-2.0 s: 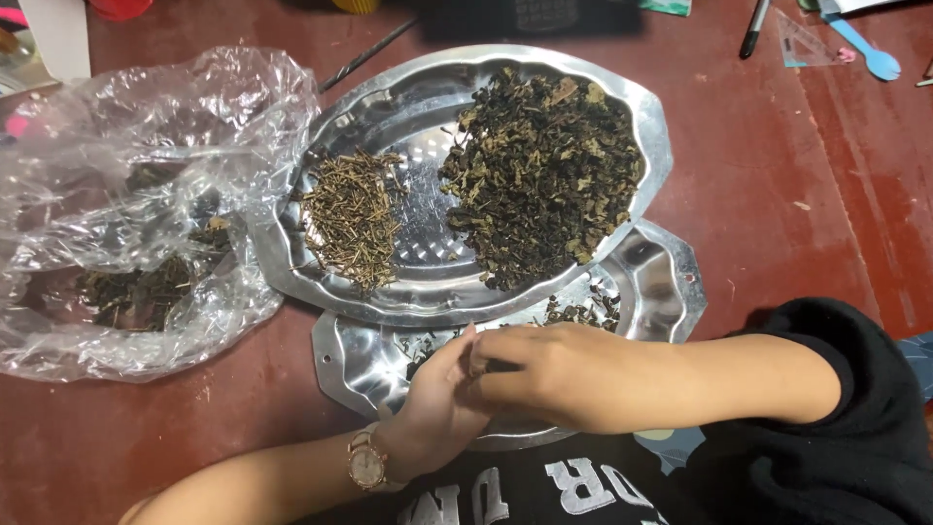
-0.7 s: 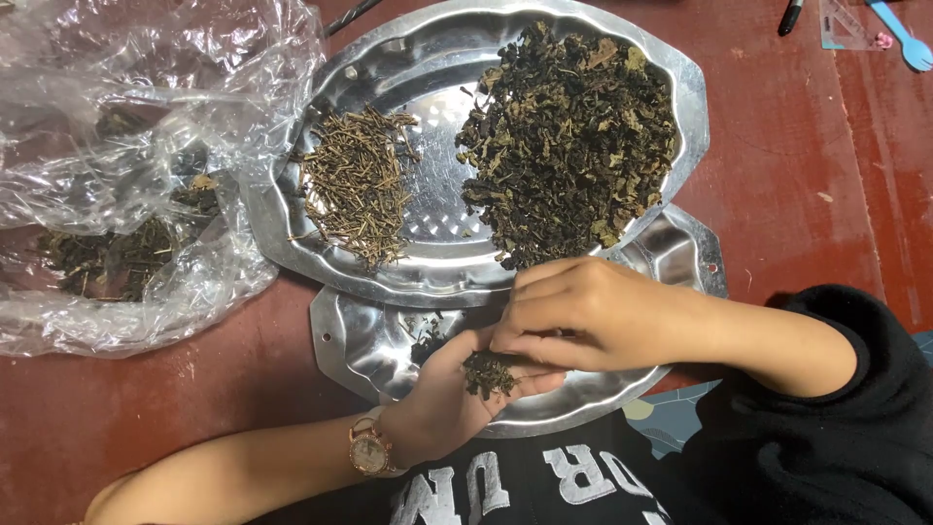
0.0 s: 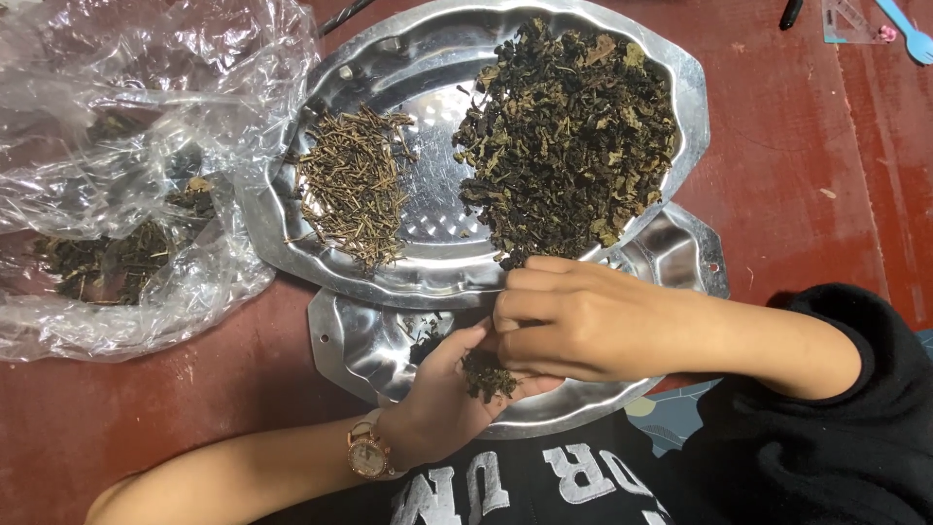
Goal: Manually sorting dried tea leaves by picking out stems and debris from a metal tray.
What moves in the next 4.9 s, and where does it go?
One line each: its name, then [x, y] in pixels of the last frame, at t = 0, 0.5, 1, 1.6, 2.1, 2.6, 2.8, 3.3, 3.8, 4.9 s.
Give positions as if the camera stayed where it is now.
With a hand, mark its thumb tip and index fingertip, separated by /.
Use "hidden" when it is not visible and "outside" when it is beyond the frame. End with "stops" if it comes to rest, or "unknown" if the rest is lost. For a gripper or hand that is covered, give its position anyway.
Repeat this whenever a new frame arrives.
right hand: [503, 367]/[509, 354] [515, 369]/[521, 355] [504, 355]/[507, 359] [491, 365]/[517, 362] [490, 381]/[505, 360] [533, 360]/[534, 346] [534, 375]/[526, 366] [510, 304]/[508, 300] [492, 364]/[500, 355] [489, 367]/[493, 351]

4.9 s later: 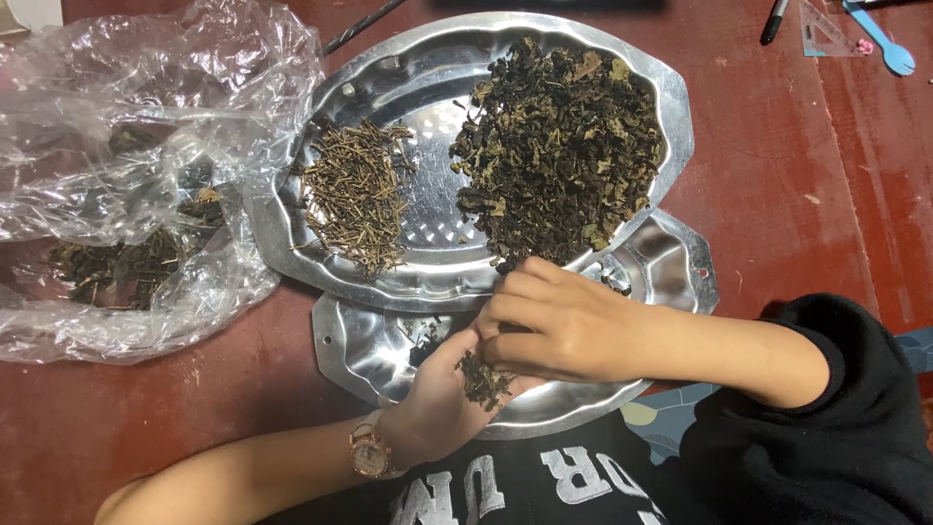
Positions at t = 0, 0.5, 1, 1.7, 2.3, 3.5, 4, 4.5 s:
left hand: [490, 326]/[529, 319] [485, 328]/[528, 319] [480, 313]/[544, 324] [475, 311]/[523, 304] [486, 310]/[552, 322] [485, 310]/[531, 315] stops
right hand: [486, 367]/[490, 351] [486, 375]/[496, 346] [501, 277]/[514, 263] [494, 398]/[486, 358] [522, 237]/[530, 227] [492, 374]/[495, 358] [496, 369]/[498, 350] [495, 362]/[513, 349]

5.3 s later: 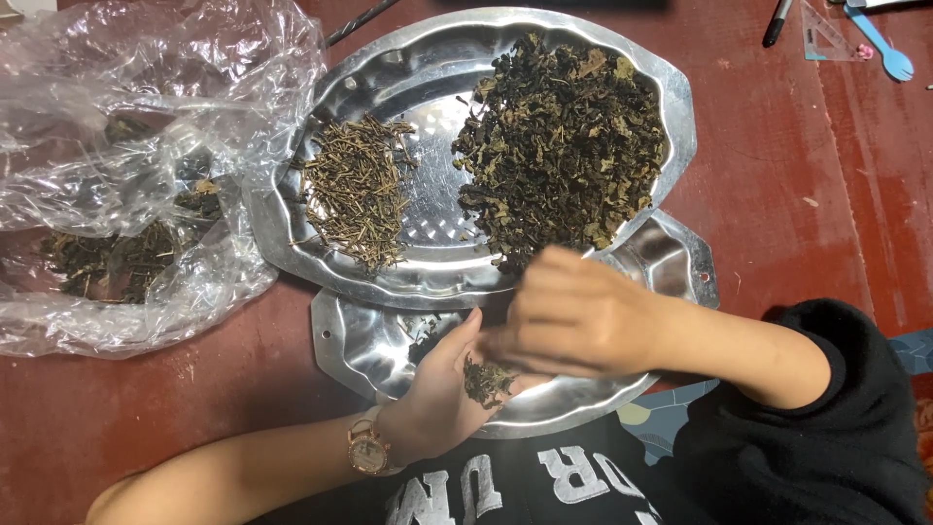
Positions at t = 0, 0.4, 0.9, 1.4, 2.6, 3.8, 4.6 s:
right hand: [501, 354]/[501, 344] [498, 355]/[505, 334] [499, 326]/[520, 324] [498, 351]/[510, 350] [486, 367]/[505, 354] [497, 359]/[497, 354] [507, 388]/[501, 361]

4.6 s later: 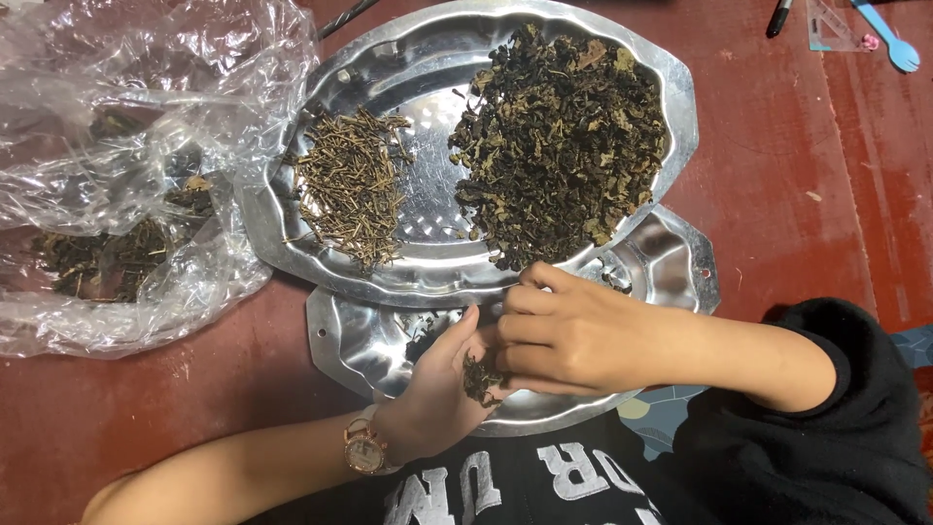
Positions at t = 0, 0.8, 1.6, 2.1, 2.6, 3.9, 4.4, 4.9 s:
left hand: [479, 303]/[538, 326] [480, 304]/[551, 327] [494, 315]/[556, 332] [500, 316]/[542, 308] [501, 316]/[543, 310] [491, 314]/[567, 336] stops
right hand: [502, 388]/[497, 361] [509, 366]/[523, 350] [509, 287]/[536, 277] [493, 356]/[488, 353] [503, 348]/[510, 347] [408, 175]/[417, 166] [465, 251]/[467, 233] [454, 240]/[465, 226]

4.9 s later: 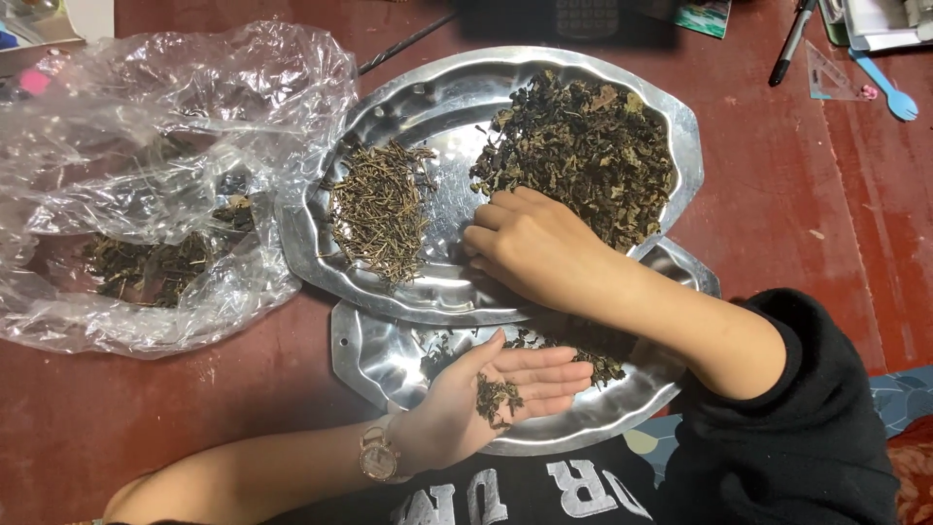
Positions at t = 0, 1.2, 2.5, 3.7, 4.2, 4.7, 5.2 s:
left hand: [504, 329]/[575, 358] [506, 328]/[573, 357] [486, 344]/[512, 341] [465, 314]/[517, 317] [502, 324]/[533, 346] [472, 303]/[532, 318] [467, 316]/[506, 318]
right hand: [471, 261]/[481, 249] [489, 268]/[472, 249] [489, 386]/[470, 381] [484, 368]/[462, 362] [487, 372]/[472, 365] [491, 374]/[472, 371] [484, 372]/[486, 374]

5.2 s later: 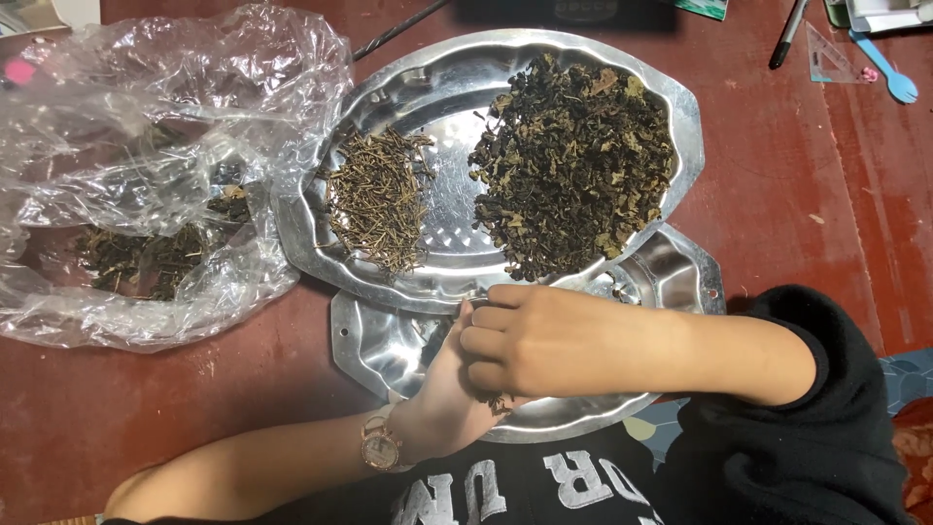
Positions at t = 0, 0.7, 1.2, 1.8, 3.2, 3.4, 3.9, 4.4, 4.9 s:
small handful of dried tea leaves and stems: [499, 403] [499, 385] [495, 402] [493, 394] [485, 391] stops
left hand: [469, 309]/[507, 310] [472, 297]/[570, 338] [620, 235]/[646, 241] [528, 328]/[519, 330] [451, 300]/[523, 312] [456, 300]/[533, 313] [458, 295]/[558, 337] [459, 302]/[517, 305] [459, 301]/[531, 321]
right hand: [488, 365]/[490, 367] [586, 237]/[560, 239] [481, 375]/[483, 374] [483, 376]/[475, 362] [496, 366]/[496, 361] [495, 362]/[485, 354] [539, 258]/[526, 261] [490, 357]/[484, 350] [512, 353]/[498, 349]

